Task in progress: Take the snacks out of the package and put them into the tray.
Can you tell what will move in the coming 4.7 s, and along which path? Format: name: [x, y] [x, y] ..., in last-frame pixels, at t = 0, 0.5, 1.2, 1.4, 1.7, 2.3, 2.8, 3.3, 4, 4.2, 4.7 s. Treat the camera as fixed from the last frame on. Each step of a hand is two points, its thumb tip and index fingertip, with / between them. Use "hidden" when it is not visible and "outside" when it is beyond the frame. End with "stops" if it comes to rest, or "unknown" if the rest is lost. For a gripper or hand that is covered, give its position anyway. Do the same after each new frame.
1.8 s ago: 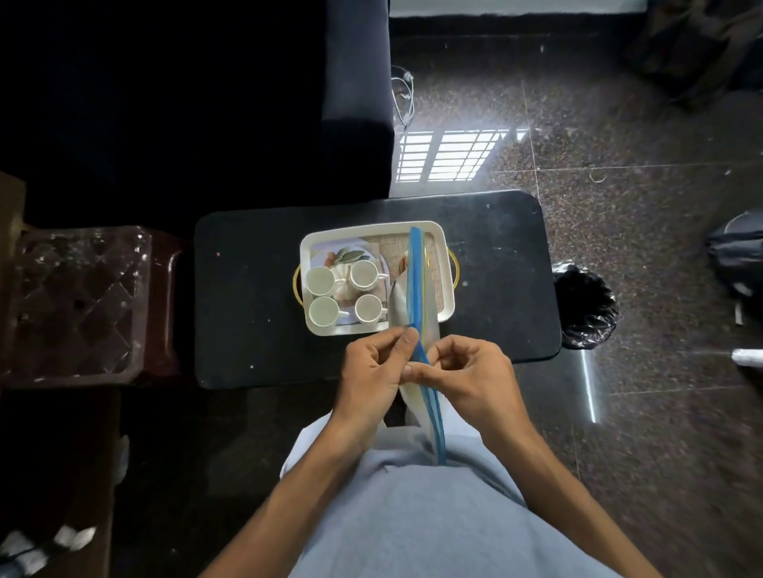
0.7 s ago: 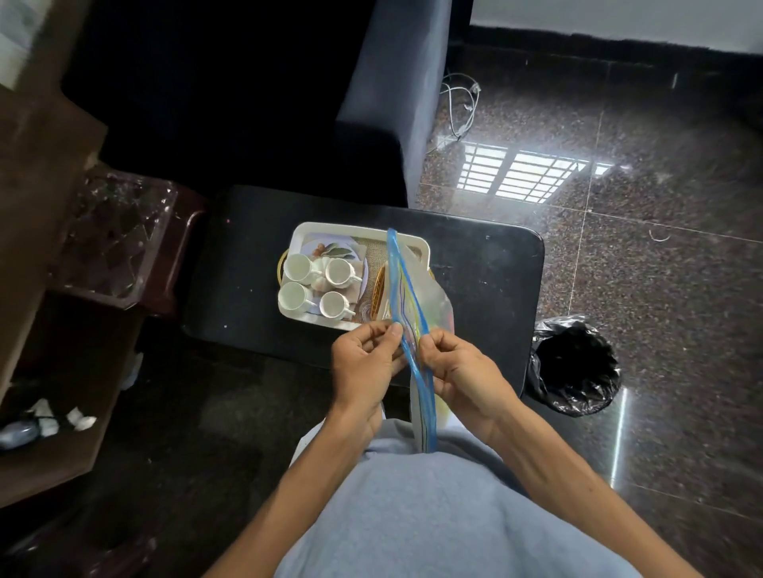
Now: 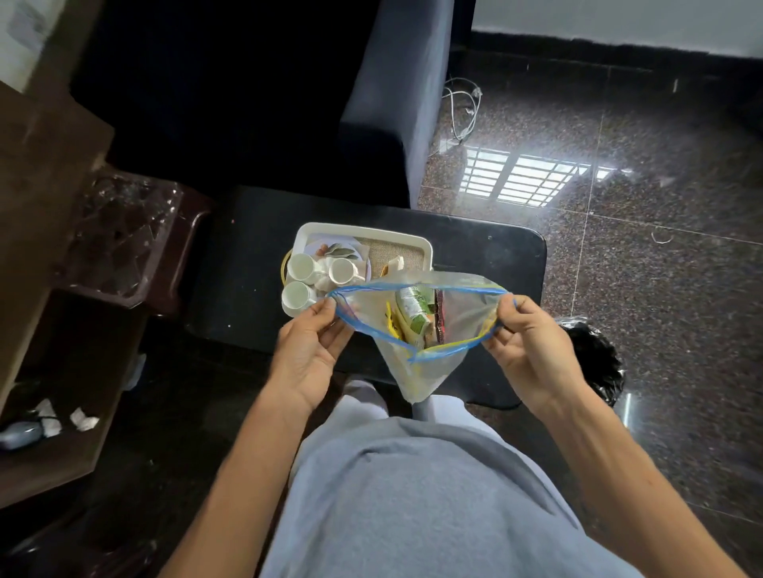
clear zip bag with blue seal: [418, 328] [387, 340] [372, 365] [372, 367] [372, 361] [364, 367] [367, 354] [366, 372] [394, 359] [405, 361] [416, 375]
yellow Zoff soya chunks packet: [392, 322] [400, 345] [365, 367] [365, 371] [372, 381] [374, 316] [510, 273] [485, 314] stops
green snack packet: [415, 312] [411, 306] [389, 317] [392, 323] [394, 317] [384, 326] [376, 333] [380, 338] [403, 339] [412, 330] [443, 298]
maroon Haldiram's mixture packet: [440, 316] [427, 318] [410, 320] hidden hidden hidden [397, 335] [402, 343] [421, 351] [416, 349] [403, 346]
left hand: [333, 302]/[338, 292] [359, 316]/[372, 315] [324, 329]/[349, 322] [320, 327]/[349, 320] [320, 329]/[347, 320] [317, 335]/[340, 330] [318, 334]/[340, 326] [317, 351]/[337, 342] [357, 340]/[371, 334] [373, 340]/[390, 332] [373, 344]/[398, 338]
right hand: [495, 298]/[496, 302] [428, 307]/[432, 314] [367, 365]/[354, 368] [370, 362]/[355, 360] [375, 360]/[375, 372] [363, 303]/[361, 284] [537, 254]/[538, 257] [497, 314]/[500, 316] [435, 336]/[421, 330] [425, 354]/[411, 357] [402, 366]/[386, 361]

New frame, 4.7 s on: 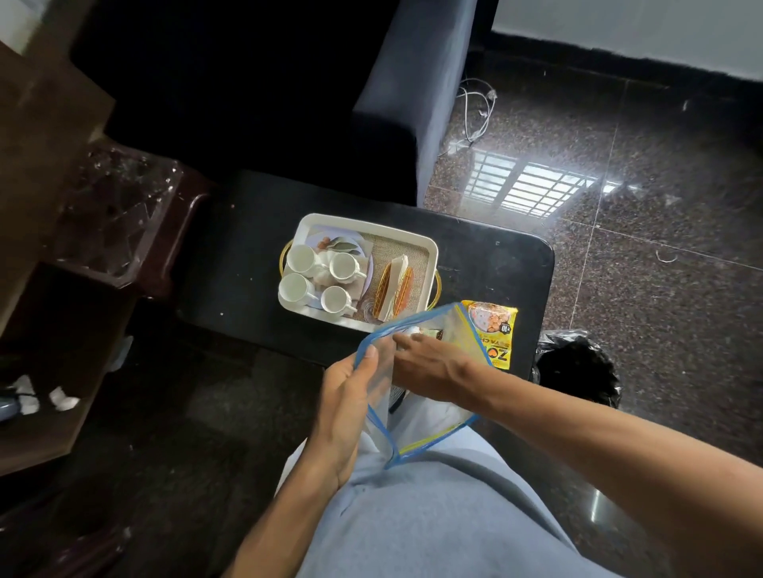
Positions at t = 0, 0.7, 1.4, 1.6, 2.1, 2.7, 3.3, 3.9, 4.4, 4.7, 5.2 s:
clear zip bag with blue seal: [420, 384] [386, 366] [392, 369] [392, 372] [410, 357] [441, 373] [405, 361] [370, 363] [356, 380] [352, 388] [364, 386]
green snack packet: [453, 303] [517, 250] [488, 294] stops
maroon Haldiram's mixture packet: [406, 352] [388, 347] [407, 338] [408, 341] [411, 332] [410, 352] [409, 373] [509, 275] [468, 308] [460, 319] [463, 320]
left hand: [376, 347]/[403, 343] [347, 346]/[364, 337] [351, 351]/[368, 337] [355, 352]/[372, 342] [377, 334]/[390, 325] [402, 340]/[423, 331] [378, 341]/[397, 326] [338, 345]/[352, 336] [320, 364]/[335, 353] [321, 374]/[331, 364] [333, 367]/[347, 357]
right hand: [402, 370]/[385, 364] [526, 250]/[522, 237] [486, 297]/[496, 304] [488, 299]/[495, 305] [459, 331]/[451, 320] [428, 363]/[406, 346] [421, 367]/[394, 370] [543, 266]/[534, 254] [481, 300]/[487, 300] [468, 314]/[476, 313] [489, 336]/[496, 323]

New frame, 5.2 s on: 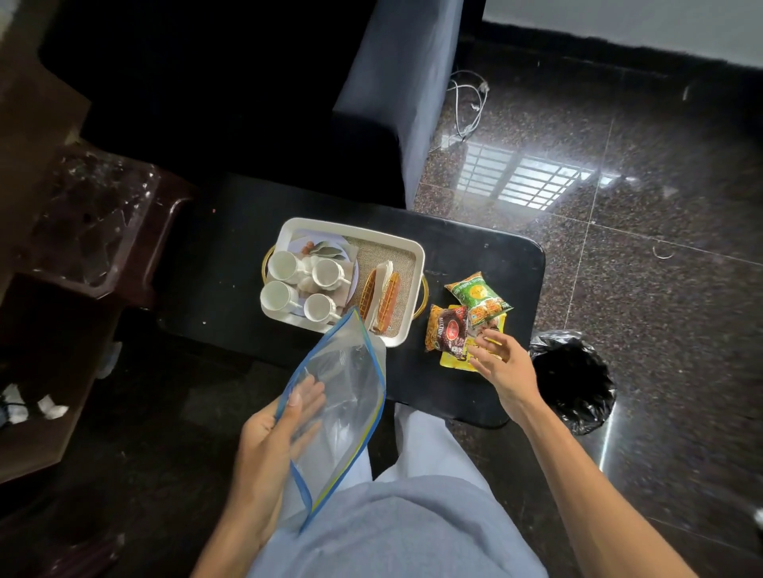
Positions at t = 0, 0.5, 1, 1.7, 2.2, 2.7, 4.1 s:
clear zip bag with blue seal: [335, 411] [347, 402] [348, 379] [413, 400] [559, 403] [598, 396] hidden
left hand: [301, 392]/[317, 380] [338, 377]/[362, 372] [255, 398]/[263, 372] [407, 399]/[400, 370] [559, 406]/[557, 377] [578, 407]/[578, 387] [489, 378]/[495, 366]
right hand: [474, 348]/[481, 333] [344, 449]/[370, 327] [365, 381]/[373, 367] [391, 422]/[402, 406] [562, 422]/[563, 384] [611, 404]/[614, 399] [554, 347]/[560, 334]

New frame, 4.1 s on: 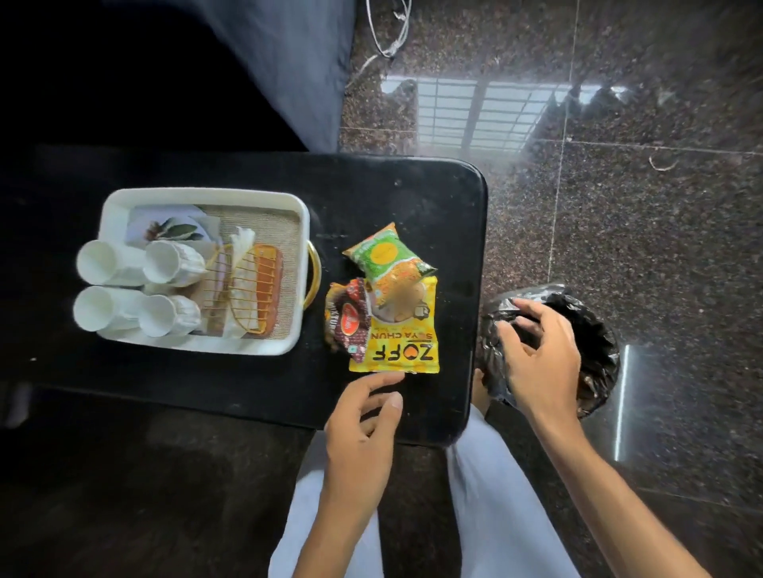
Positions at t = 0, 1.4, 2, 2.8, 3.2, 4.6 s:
green snack packet: [389, 261] [389, 261] [389, 261] [389, 261] [389, 261] [163, 175]
maroon Haldiram's mixture packet: [347, 318] [180, 303] [110, 175] [131, 190] stops
left hand: [398, 394]/[403, 372] [136, 304]/[153, 275] [75, 180]/[84, 186] [53, 177]/[62, 164] [281, 209]/[294, 205] [139, 162]/[154, 142]
right hand: [506, 321]/[514, 300] [138, 319]/[160, 282] [93, 184]/[117, 171] [157, 196]/[179, 178] [373, 299]/[402, 299] [145, 175]/[204, 122]

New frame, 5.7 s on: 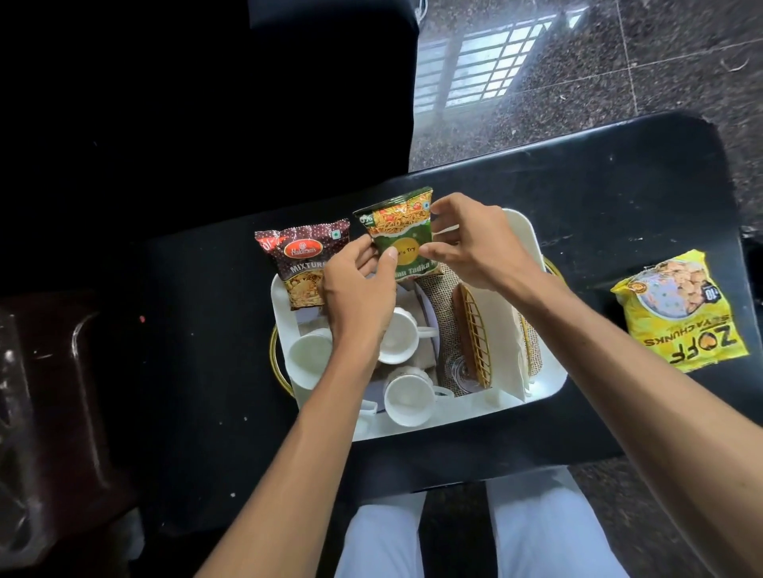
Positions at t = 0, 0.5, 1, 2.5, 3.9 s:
yellow Zoff soya chunks packet: [680, 312] [680, 312] [677, 317] [511, 200] [479, 223]
green snack packet: [401, 236] [445, 251] stops
left hand: [391, 249]/[364, 231] [556, 271]/[536, 237] [677, 311]/[652, 282] [484, 206]/[475, 195] [432, 255]/[414, 235]
right hand: [417, 248]/[433, 210] [607, 295]/[622, 254] [709, 343]/[744, 305] [548, 230]/[564, 169] [524, 212]/[546, 173]

